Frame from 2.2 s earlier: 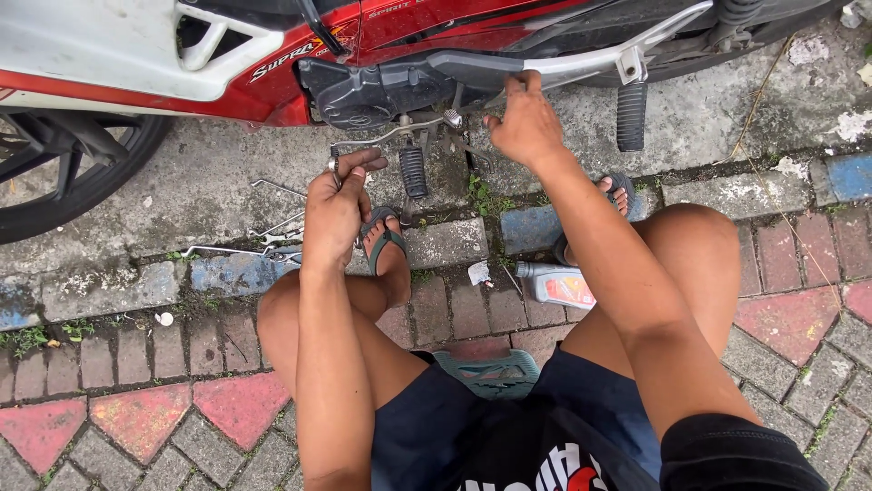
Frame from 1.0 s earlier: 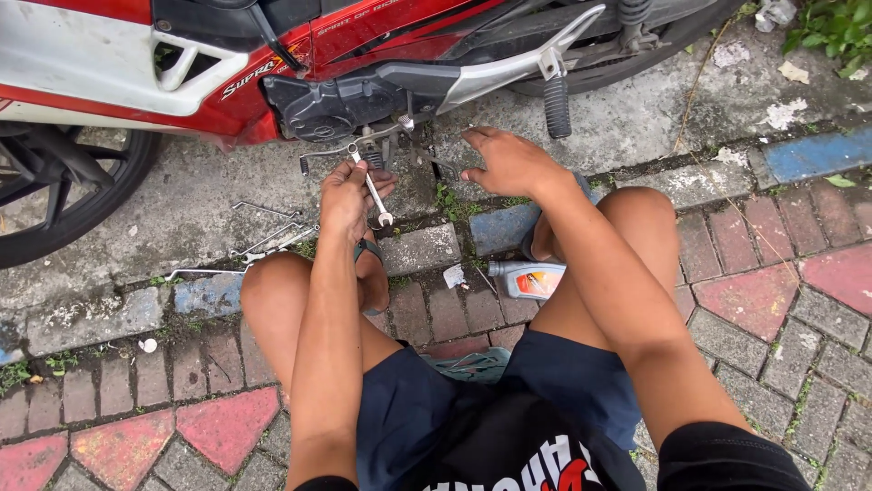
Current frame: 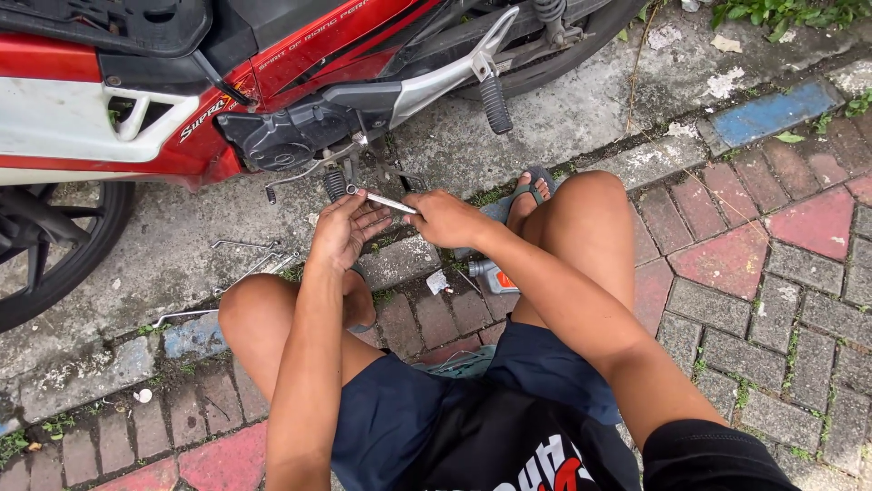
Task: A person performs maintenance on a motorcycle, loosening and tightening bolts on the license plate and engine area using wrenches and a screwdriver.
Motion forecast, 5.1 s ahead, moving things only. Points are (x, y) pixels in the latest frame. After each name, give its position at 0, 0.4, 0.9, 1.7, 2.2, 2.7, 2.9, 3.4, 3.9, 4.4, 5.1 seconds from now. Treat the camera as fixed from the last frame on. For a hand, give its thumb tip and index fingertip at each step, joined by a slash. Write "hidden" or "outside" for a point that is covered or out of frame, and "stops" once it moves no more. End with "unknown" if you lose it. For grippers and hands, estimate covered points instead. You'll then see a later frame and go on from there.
silver combination wrench: (386, 202) (387, 184) (387, 182) (247, 230) (311, 246) (393, 181) (399, 153) (400, 132) (429, 167) (415, 205) (424, 202)
left hand: (359, 191)/(370, 192) (342, 188)/(351, 185) (333, 186)/(346, 184) (249, 232)/(274, 233) (312, 245)/(315, 239) (385, 208)/(373, 195) (386, 207)/(373, 194) (390, 230)/(380, 210) (384, 259)/(369, 241) (378, 264)/(369, 251) (367, 271)/(362, 257)
right hand: (407, 220)/(407, 213) (415, 203)/(412, 203) (415, 202)/(414, 203) (420, 219)/(414, 200) (424, 242)/(422, 228) (401, 195)/(396, 197) (407, 158)/(407, 161) (408, 134)/(410, 136) (435, 176)/(436, 176) (426, 214)/(423, 211) (434, 210)/(430, 207)

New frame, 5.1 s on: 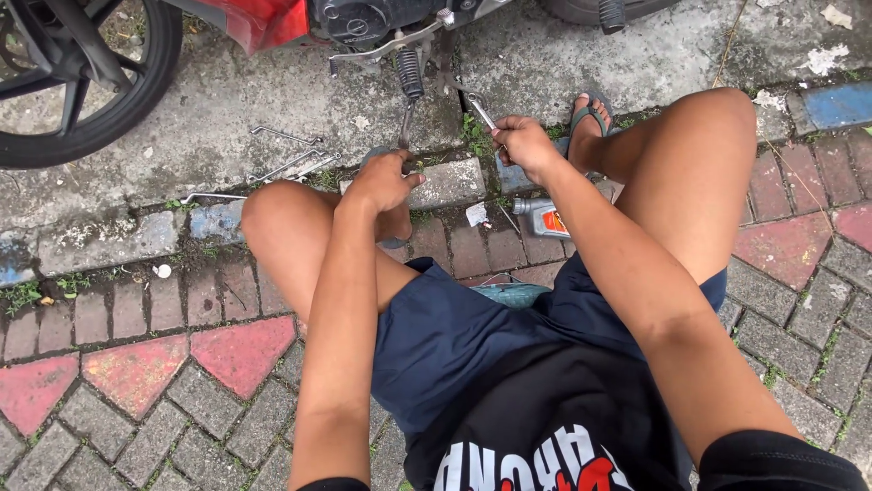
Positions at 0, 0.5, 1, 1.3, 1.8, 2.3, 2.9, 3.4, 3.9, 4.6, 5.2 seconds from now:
silver combination wrench: (486, 120) (479, 129) (416, 107) (373, 103) (259, 162) (326, 246) (397, 226) (390, 217) (375, 211) (378, 199) (281, 138)
left hand: (414, 179)/(410, 165) (377, 157)/(391, 132) (417, 128)/(407, 107) (372, 109)/(383, 116) (268, 163)/(267, 155) (331, 246)/(331, 248) (402, 213)/(402, 215) (385, 202)/(381, 193) (368, 200)/(365, 194) (255, 217)/(239, 213) (307, 260)/(273, 244)
right hand: (496, 131)/(491, 128) (502, 133)/(492, 121) (441, 123)/(424, 109) (393, 146)/(384, 130) (339, 138)/(330, 130) (384, 207)/(382, 203) (421, 223)/(419, 222) (420, 212)/(418, 216) (410, 208)/(408, 211) (410, 197)/(401, 200) (360, 164)/(355, 157)

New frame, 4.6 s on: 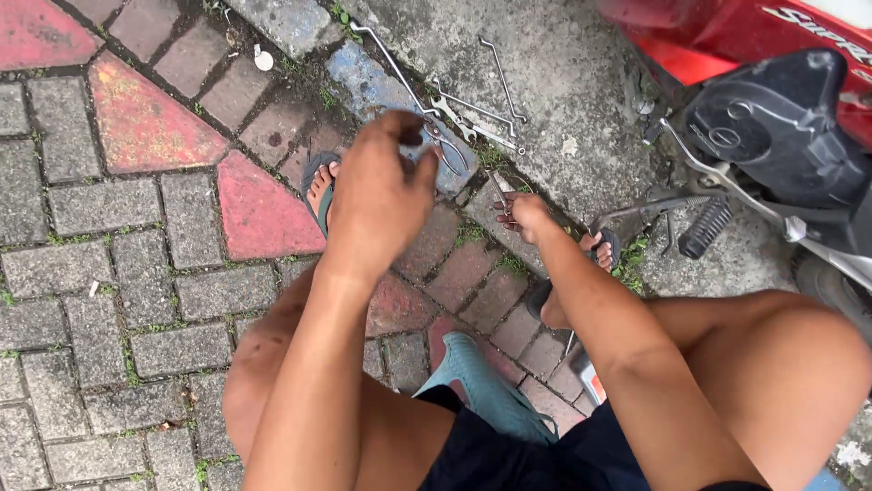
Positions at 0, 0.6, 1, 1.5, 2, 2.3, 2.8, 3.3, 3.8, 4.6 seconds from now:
silver combination wrench: (505, 191) (491, 24) stops
long offset ring wrench: (476, 108) (476, 108) (469, 102) (530, 156) outside outside outside outside outside outside
left hand: (438, 149)/(422, 118) (432, 241)/(410, 179) (421, 228)/(401, 165) (468, 113)/(453, 72) (598, 171)/(578, 153) (590, 186)/(572, 167) (687, 196)/(672, 177) (697, 206)/(691, 168) (655, 210)/(648, 174) (768, 269)/(755, 294)
right hand: (516, 199)/(504, 190) (508, 119)/(510, 106) (501, 130)/(497, 124) (551, 177)/(544, 167) (797, 242)/(797, 236) (830, 267)/(825, 264) (837, 250)/(830, 237) (837, 247)/(827, 242) (856, 242)/(843, 242) outside

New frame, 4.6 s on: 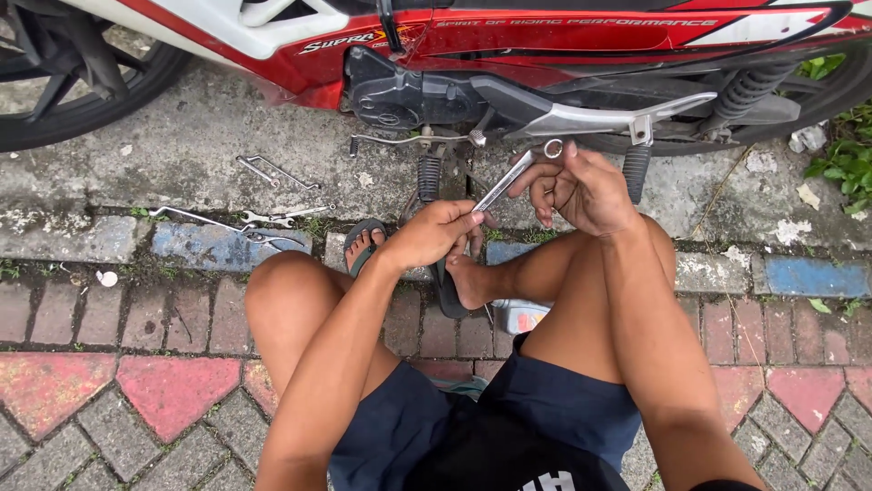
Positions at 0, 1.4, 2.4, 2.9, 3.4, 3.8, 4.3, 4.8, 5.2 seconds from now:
long offset ring wrench: (504, 183) (556, 145) (559, 134) (559, 136) (557, 148) (500, 210) (505, 213) (520, 214) (507, 198)
left hand: (475, 212)/(486, 231) (453, 189)/(458, 184) (454, 207)/(454, 199) (450, 208)/(449, 200) (446, 218)/(436, 208) (435, 213)/(420, 197) (431, 227)/(434, 227) (446, 232)/(448, 232) (419, 202)/(425, 197)
right hand: (582, 137)/(526, 164) (537, 145)/(542, 146) (535, 133)/(546, 133) (537, 136)/(548, 136) (532, 147)/(542, 148) (488, 214)/(487, 210) (512, 225)/(503, 204) (536, 220)/(522, 200) (534, 200)/(526, 194)

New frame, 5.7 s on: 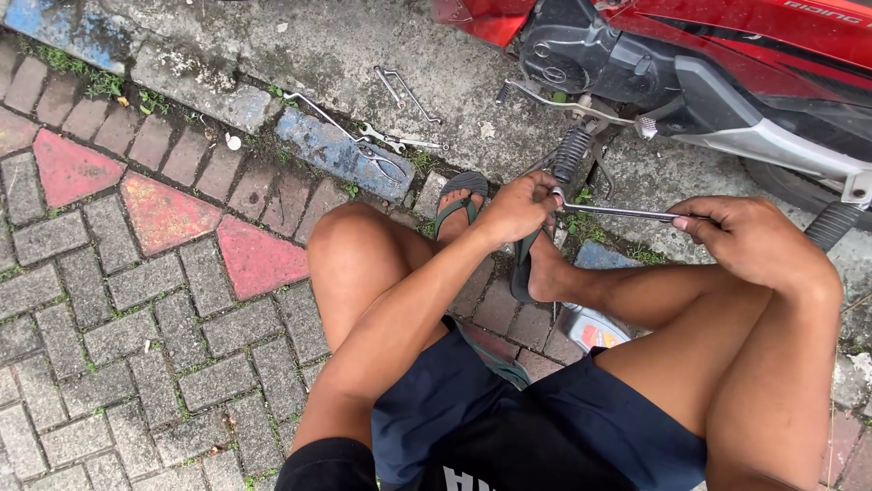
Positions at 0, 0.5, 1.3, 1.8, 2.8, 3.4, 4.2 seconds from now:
long offset ring wrench: (649, 214) (643, 200) (611, 177) (602, 203) (650, 185) (654, 147) (564, 245)
left hand: (554, 203)/(558, 194) (546, 175)/(551, 178) (514, 155)/(524, 157) (530, 169)/(534, 170) (523, 239)/(518, 213) (532, 235)/(522, 217) (534, 237)/(533, 210)
right hand: (688, 224)/(680, 217) (695, 218)/(691, 205) (689, 210)/(690, 175) (646, 224)/(640, 223) (657, 196)/(656, 193) (669, 160)/(663, 154) (575, 252)/(568, 230)

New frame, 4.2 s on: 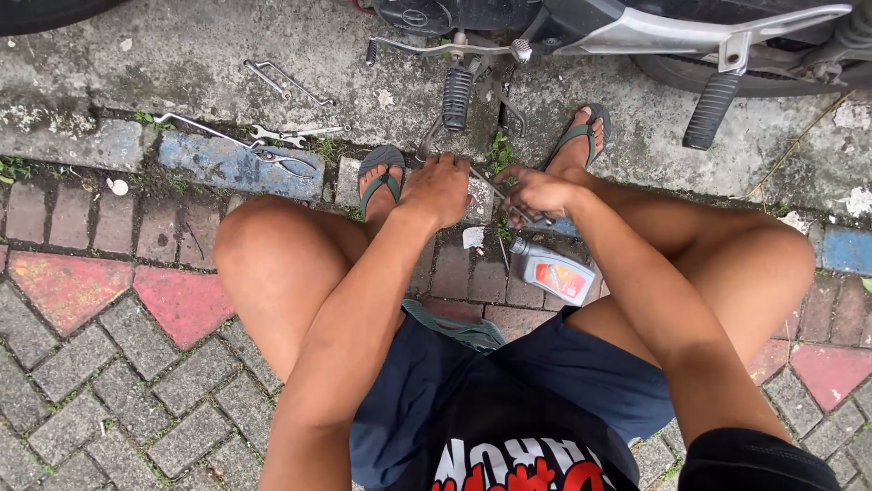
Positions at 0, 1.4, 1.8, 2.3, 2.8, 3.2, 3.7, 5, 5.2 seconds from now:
long offset ring wrench: (501, 196) (524, 196) (535, 188) (558, 132) (553, 112) (555, 106) (543, 110) (554, 113) (557, 119)
left hand: (465, 196)/(459, 168) (439, 246)/(426, 227) (445, 239)/(434, 219) (470, 221)/(469, 206) (486, 201)/(488, 186) (467, 207)/(467, 190) (472, 219)/(469, 205) (500, 109)/(492, 111) (490, 95)/(496, 95)
right hand: (512, 201)/(502, 181) (533, 199)/(525, 197) (542, 199)/(542, 191) (558, 142)/(556, 139) (553, 109)/(550, 110) (561, 108)/(558, 101) (547, 111)/(546, 115) (557, 113)/(570, 127) (563, 117)/(564, 136)

